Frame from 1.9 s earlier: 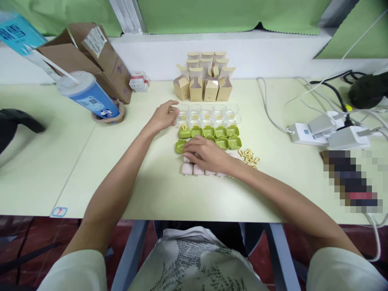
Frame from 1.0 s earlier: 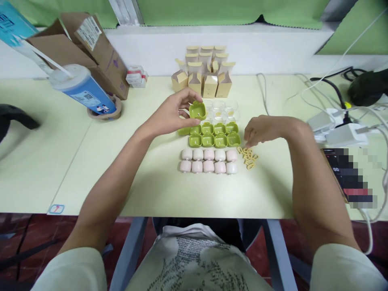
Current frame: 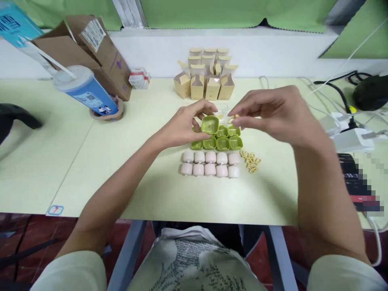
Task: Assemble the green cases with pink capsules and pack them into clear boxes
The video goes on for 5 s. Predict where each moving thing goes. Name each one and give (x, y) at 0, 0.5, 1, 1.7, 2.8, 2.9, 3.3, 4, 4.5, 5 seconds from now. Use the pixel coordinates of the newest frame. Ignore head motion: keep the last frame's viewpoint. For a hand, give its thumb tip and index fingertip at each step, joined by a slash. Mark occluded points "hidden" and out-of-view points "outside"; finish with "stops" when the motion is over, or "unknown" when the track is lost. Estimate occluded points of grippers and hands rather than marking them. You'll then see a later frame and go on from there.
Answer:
green plastic case: (210, 124) (209, 120) (208, 123) (208, 124) (217, 117) (218, 116) (225, 113) (222, 118) (191, 124) (184, 142)
small yellow loop: (232, 120) (212, 122) (210, 124) hidden hidden hidden (213, 108) (211, 111) (186, 114) (183, 135)
left hand: (216, 137)/(215, 116) (222, 133)/(219, 109) (216, 133)/(218, 107) (215, 135)/(219, 111) (225, 136)/(220, 96) (224, 138)/(221, 95) (217, 99)/(213, 107) (219, 102)/(206, 113) (195, 112)/(185, 114) (178, 132)/(177, 139)
right hand: (229, 125)/(231, 119) (219, 120)/(214, 128) (225, 122)/(216, 135) (222, 125)/(213, 134) (212, 116)/(217, 105) (212, 114)/(217, 104) (219, 107)/(219, 103) (212, 109)/(214, 108) (223, 106)/(226, 92) (216, 114)/(214, 109)

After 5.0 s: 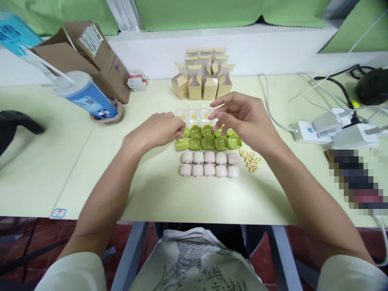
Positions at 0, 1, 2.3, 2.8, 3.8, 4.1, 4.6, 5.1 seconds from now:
green plastic case: (196, 132) (196, 132) (197, 133) (191, 125) (175, 155) (206, 124) (215, 116) (207, 122)
green plastic case: (196, 144) (196, 144) (196, 144) (189, 143) (170, 176) stops
small yellow loop: hidden hidden hidden (242, 154) (242, 113) (232, 106) (218, 115) (215, 115)
left hand: (176, 134)/(176, 140) (183, 140)/(183, 131) (196, 137)/(193, 139) (185, 129)/(181, 135) (171, 155)/(172, 161) (203, 123)/(205, 127) (225, 130)/(212, 116) (222, 139)/(202, 110)
right hand: (212, 114)/(210, 109) (212, 118)/(212, 117) (252, 144)/(255, 143) (243, 154)/(253, 150) (244, 118)/(243, 114) (233, 111)/(233, 106) (221, 116)/(219, 125) (214, 124)/(214, 135)

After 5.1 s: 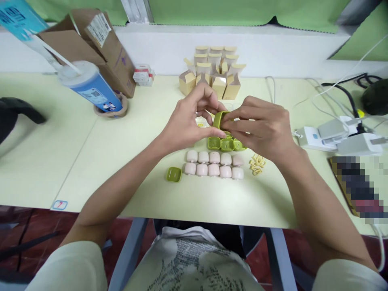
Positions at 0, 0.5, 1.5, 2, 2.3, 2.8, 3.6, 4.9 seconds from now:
green plastic case: (221, 122) (221, 113) (228, 117) (226, 116) (222, 122) (217, 122) (225, 121) (225, 125)
small yellow loop: (227, 115) (223, 115) (229, 117) (227, 116) (223, 121) (219, 122) hidden (216, 118)
left hand: (233, 141)/(213, 110) (226, 132)/(207, 101) (234, 139)/(211, 102) (231, 115)/(216, 117) (230, 125)/(214, 124) (225, 121)/(207, 123) (223, 114)/(215, 122) (223, 113)/(212, 119)
right hand: (224, 124)/(222, 135) (229, 115)/(224, 105) (228, 117)/(226, 106) (230, 117)/(227, 108) (224, 123)/(221, 114) (225, 125)/(217, 114) (218, 119)/(222, 113) (210, 126)/(220, 122)

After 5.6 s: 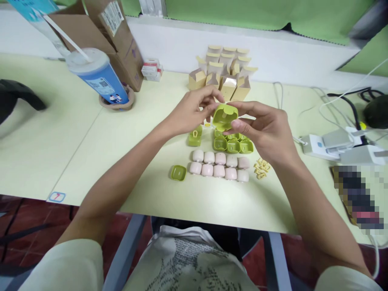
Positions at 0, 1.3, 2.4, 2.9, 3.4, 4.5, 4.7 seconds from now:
green plastic case: (225, 118) (207, 130) (211, 129) stops
green plastic case: (178, 172) (178, 172) (177, 180) (194, 160) (237, 119) (224, 105) (228, 109)
small yellow loop: hidden hidden hidden hidden hidden (261, 148) (261, 119)
left hand: (224, 102)/(221, 104) (191, 130)/(194, 129) (208, 131)/(207, 129) (202, 127)/(203, 130) (235, 135)/(241, 107) (217, 117)/(233, 89) (223, 117)/(236, 89)
right hand: (228, 124)/(227, 108) (213, 131)/(206, 132) (185, 180)/(183, 182) (196, 168)/(196, 161) (234, 128)/(240, 112) (267, 151)/(263, 151) (265, 126)/(259, 123)

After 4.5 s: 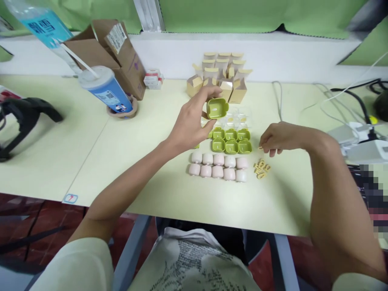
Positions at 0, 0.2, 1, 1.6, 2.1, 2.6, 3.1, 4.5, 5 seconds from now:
green plastic case: (217, 107) (221, 111) (224, 125) (223, 128) (223, 129) (231, 126) (228, 126) (246, 135) (230, 124)
small yellow loop: (261, 147) (256, 119) (226, 124) hidden hidden hidden hidden (233, 132) (219, 121)
left hand: (211, 119)/(224, 92) (217, 119)/(227, 92) (227, 132)/(235, 103) (230, 142)/(226, 110) (236, 143)/(230, 114) (232, 144)/(235, 106) (235, 145)/(237, 109) (244, 135)/(225, 133) (229, 124)/(217, 124)
right hand: (266, 150)/(262, 150) (259, 125)/(254, 123) (234, 123)/(226, 132) (234, 128)/(227, 139) (227, 132)/(222, 141) (227, 134)/(237, 116) (224, 132)/(241, 114) (230, 136)/(235, 127) (225, 126)/(224, 117)

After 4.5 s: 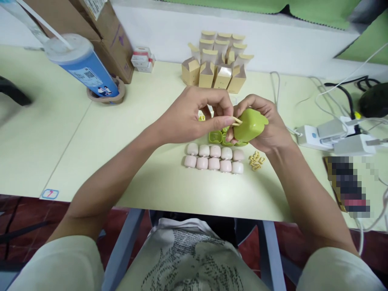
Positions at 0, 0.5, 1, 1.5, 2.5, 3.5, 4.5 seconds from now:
green plastic case: (250, 125) (232, 114) (204, 129) (201, 133) stops
green plastic case: hidden (215, 123) (215, 123) (215, 123) (216, 125) (269, 119) (192, 127)
small yellow loop: (238, 121) (220, 109) (209, 120) (202, 127) stops
left hand: (248, 125)/(226, 123) (230, 113)/(216, 113) (185, 127)/(189, 123) (180, 129)/(184, 129) (192, 121)/(188, 124) (203, 115)/(201, 116) (200, 133)/(190, 108)
right hand: (233, 126)/(236, 117) (226, 115)/(225, 105) (210, 130)/(204, 127) (206, 136)/(201, 137) (220, 128)/(213, 125) (270, 123)/(270, 124) (276, 158)/(281, 157)

